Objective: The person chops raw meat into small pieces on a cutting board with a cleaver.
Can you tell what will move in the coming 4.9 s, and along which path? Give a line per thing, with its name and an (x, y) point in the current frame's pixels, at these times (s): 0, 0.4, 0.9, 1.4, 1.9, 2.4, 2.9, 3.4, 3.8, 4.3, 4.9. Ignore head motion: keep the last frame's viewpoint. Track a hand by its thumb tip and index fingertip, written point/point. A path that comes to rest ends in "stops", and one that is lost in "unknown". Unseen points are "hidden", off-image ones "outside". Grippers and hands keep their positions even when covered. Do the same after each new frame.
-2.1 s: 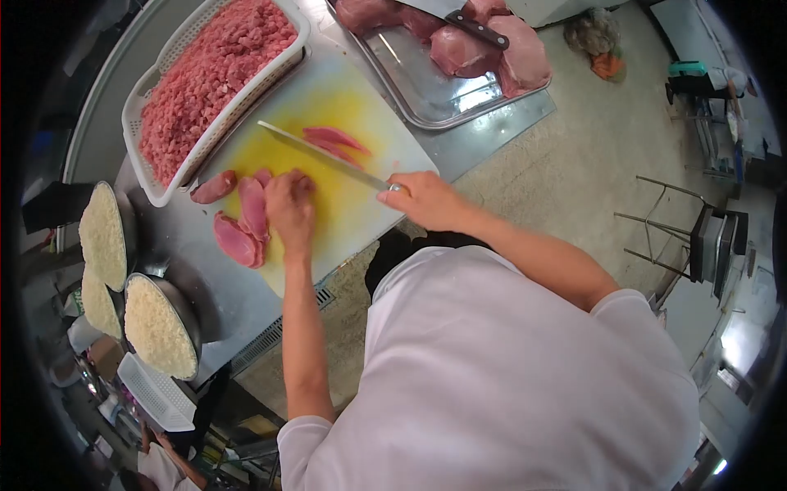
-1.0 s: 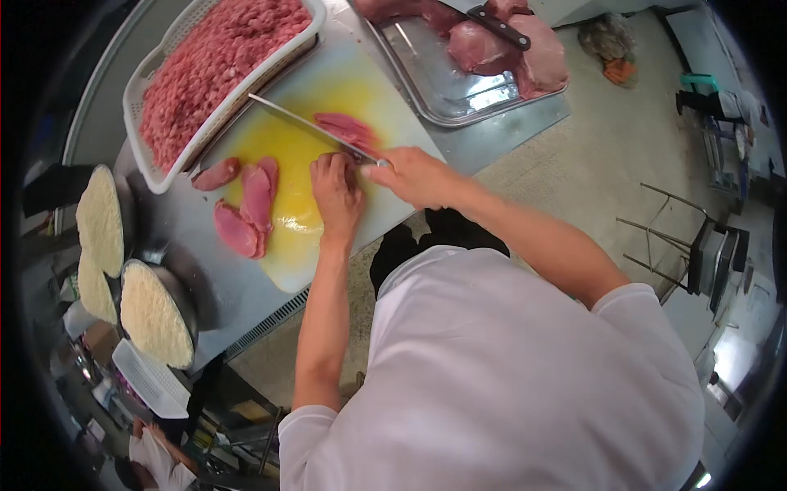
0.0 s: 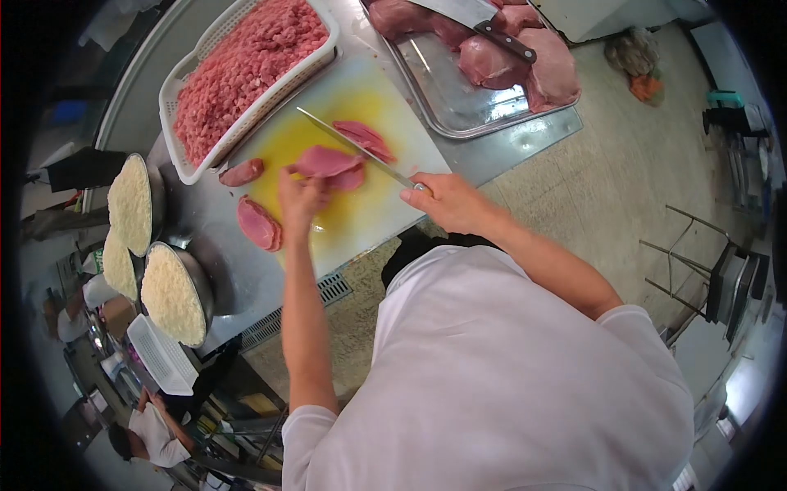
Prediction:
cleaver with wooden handle: (355, 146) (353, 147) (354, 145) (350, 149) (333, 154) (315, 152) (298, 153) (317, 146) (324, 160) (318, 152) (296, 152)
main portion of raw meat: (330, 166) (345, 162) (342, 170) (340, 170) (345, 169) (340, 164) (326, 158) (325, 158) (330, 158) (329, 162) (320, 159)
left hand: (322, 174)/(308, 171) (324, 157)/(315, 138) (310, 194)/(309, 175) (328, 180)/(314, 173) (341, 174)/(333, 152) (340, 173)/(334, 160) (333, 171)/(324, 155) (335, 188)/(325, 171) (327, 173)/(323, 161) (343, 191)/(337, 177) (333, 177)/(328, 164)
right hand: (405, 194)/(418, 195) (407, 191)/(417, 189) (410, 187)/(412, 184) (407, 194)/(412, 181) (392, 196)/(407, 191) (369, 191)/(387, 189) (346, 186)/(360, 176) (370, 189)/(392, 189) (382, 200)/(401, 196) (368, 188)/(385, 183) (345, 183)/(355, 171)

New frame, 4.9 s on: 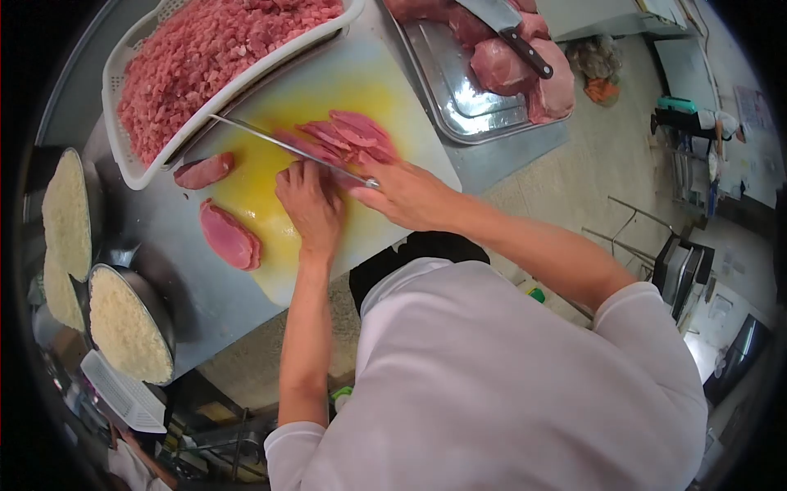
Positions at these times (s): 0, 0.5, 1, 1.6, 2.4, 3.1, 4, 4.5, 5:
cleaver with wooden handle: (291, 149) (335, 171) (340, 169) (332, 179) (302, 163) (438, 114) (446, 112) (391, 114) (413, 114)
main portion of raw meat: (317, 158) (350, 182) (349, 183) (340, 191) (335, 178) (369, 150) (349, 166) (353, 210) (346, 180)
left hand: (330, 180)/(326, 164) (343, 193)/(338, 185) (341, 195)/(344, 184) (329, 207)/(331, 188) (330, 197)/(330, 188) (408, 208)/(423, 199) (367, 180)/(345, 148) (341, 177)/(366, 139) (330, 189)/(311, 176)
right hand: (359, 193)/(364, 176) (408, 227)/(414, 214) (407, 230)/(416, 223) (400, 238)/(413, 234) (362, 213)/(364, 193) (489, 198)/(492, 202) (505, 190)/(499, 202) (479, 168)/(446, 203) (466, 180)/(455, 192)

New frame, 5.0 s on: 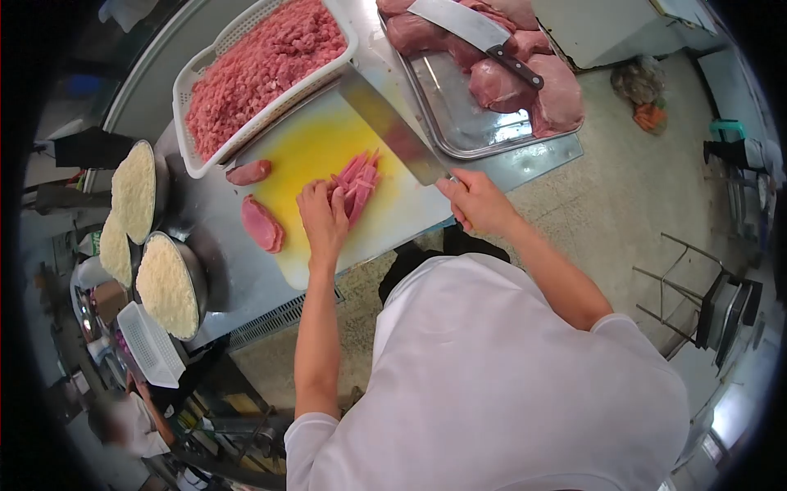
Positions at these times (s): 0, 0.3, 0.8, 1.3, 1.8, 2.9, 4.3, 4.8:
cleaver with wooden handle: (391, 129) (368, 151) (366, 152) (372, 146) (374, 144) (360, 139) (328, 153) (316, 153)
left hand: (339, 193)/(327, 182) (373, 189)/(346, 162) (343, 183)/(338, 175) (347, 201)/(341, 187) (337, 204)/(321, 178) (368, 168)/(368, 158) (346, 175)/(346, 169) (346, 190)/(336, 173)
right hand: (437, 183)/(436, 197) (412, 209)/(428, 205) (412, 209)/(425, 204) (416, 205)/(433, 206) (408, 212)/(421, 207) (405, 192)/(423, 205) (373, 200)/(390, 203) (358, 199)/(379, 202)

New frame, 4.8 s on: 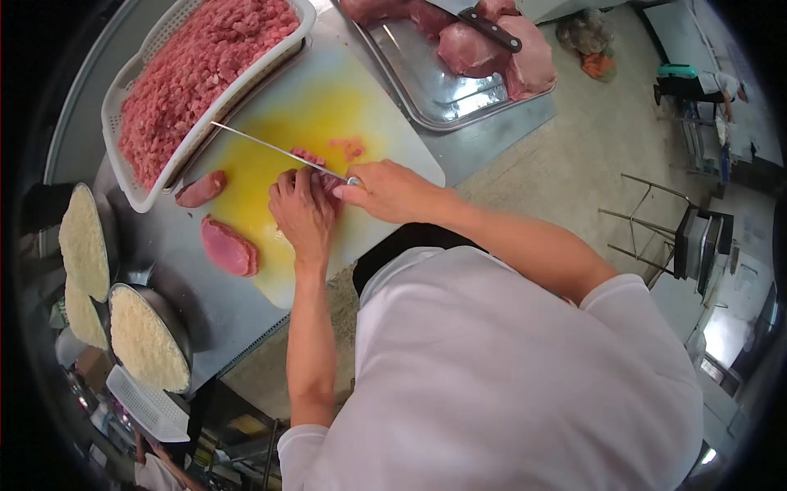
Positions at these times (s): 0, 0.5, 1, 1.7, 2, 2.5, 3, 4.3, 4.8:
cleaver with wooden handle: (280, 151) (327, 173) (297, 169) (337, 148) (293, 136) (294, 144) (296, 160) (267, 162) (315, 170)
main portion of raw meat: (321, 185) (325, 186) (323, 187) (326, 163) (325, 162) (325, 160) (323, 170) (321, 166) (339, 166)
left hand: (320, 187)/(305, 170) (313, 179)/(301, 171) (304, 177)/(298, 171) (310, 160)/(293, 152) (309, 165)/(302, 157) (303, 163)/(297, 153) (302, 175)/(295, 167) (307, 184)/(297, 177) (313, 181)/(307, 174)
right hand: (343, 196)/(364, 194) (397, 221)/(415, 219) (359, 209)/(382, 210) (416, 200)/(437, 205) (362, 179)/(380, 176) (368, 184)/(388, 181) (372, 207)/(389, 201) (328, 199)/(337, 181) (388, 222)/(410, 222)

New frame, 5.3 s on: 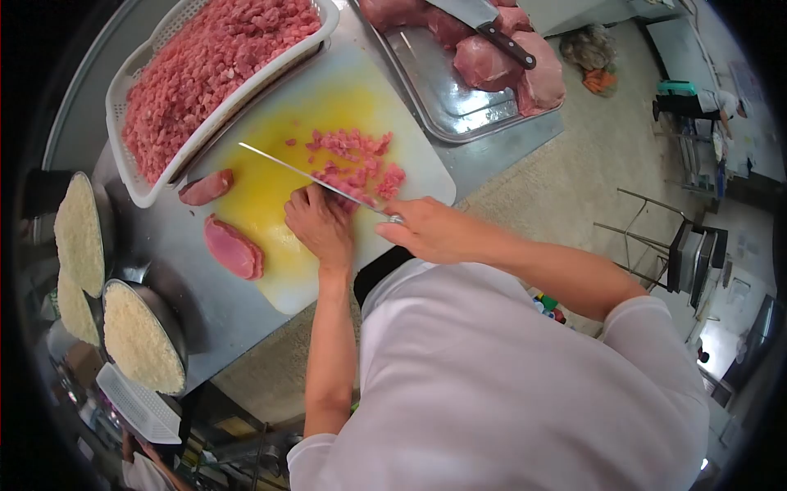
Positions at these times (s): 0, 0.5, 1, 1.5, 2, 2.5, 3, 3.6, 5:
cleaver with wooden handle: (312, 178) (282, 179) (316, 200) (303, 201) (280, 196) (278, 192) (310, 189) (295, 202) (420, 153)
left hand: (326, 191)/(319, 184) (327, 206)/(321, 196) (321, 208)/(318, 201) (324, 218)/(320, 205) (324, 222)/(322, 214) (321, 228)/(321, 221) (312, 244)/(312, 235) (328, 224)/(326, 217) (401, 186)/(361, 140)
right hand: (374, 226)/(392, 226) (350, 231)/(361, 223) (393, 250)/(412, 247) (373, 246)/(388, 243) (346, 235)/(358, 228) (349, 234)/(356, 231) (375, 234)/(389, 226) (360, 247)/(375, 243) (467, 211)/(454, 205)

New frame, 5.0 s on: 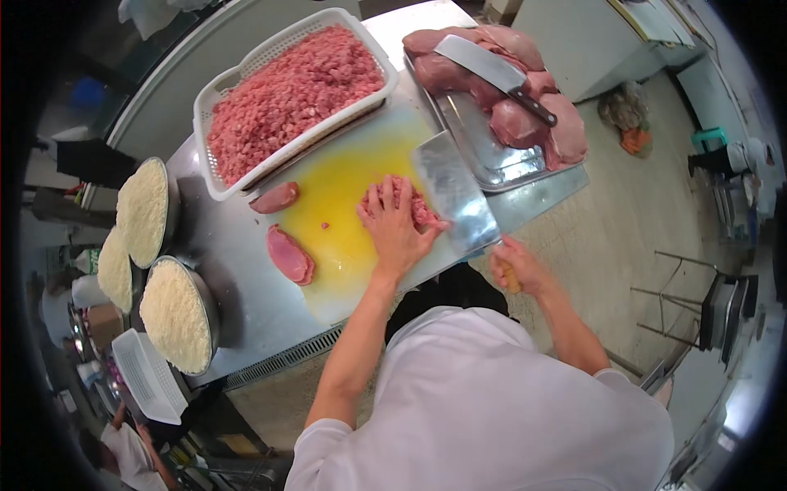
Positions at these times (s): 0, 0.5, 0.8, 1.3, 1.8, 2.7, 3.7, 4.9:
cleaver with wooden handle: (457, 196) (394, 174) (438, 188) (445, 194) (386, 212) (448, 187) (457, 192) (441, 180)
main portion of raw meat: (403, 209) (332, 99) (324, 84) hidden hidden hidden hidden hidden
left hand: (440, 221)/(410, 179) (350, 86)/(319, 69) (296, 120)/(296, 120) (403, 232)/(378, 199) (400, 209)/(360, 200) (400, 272)/(395, 251) (324, 161)/(320, 157) (286, 244)/(268, 253)
right hand: (493, 247)/(484, 244) (438, 241)/(434, 246) (469, 262)/(465, 259) (478, 250)/(471, 248) (436, 268)/(437, 270) (492, 238)/(486, 233) (495, 248)/(498, 250) (480, 237)/(479, 233)

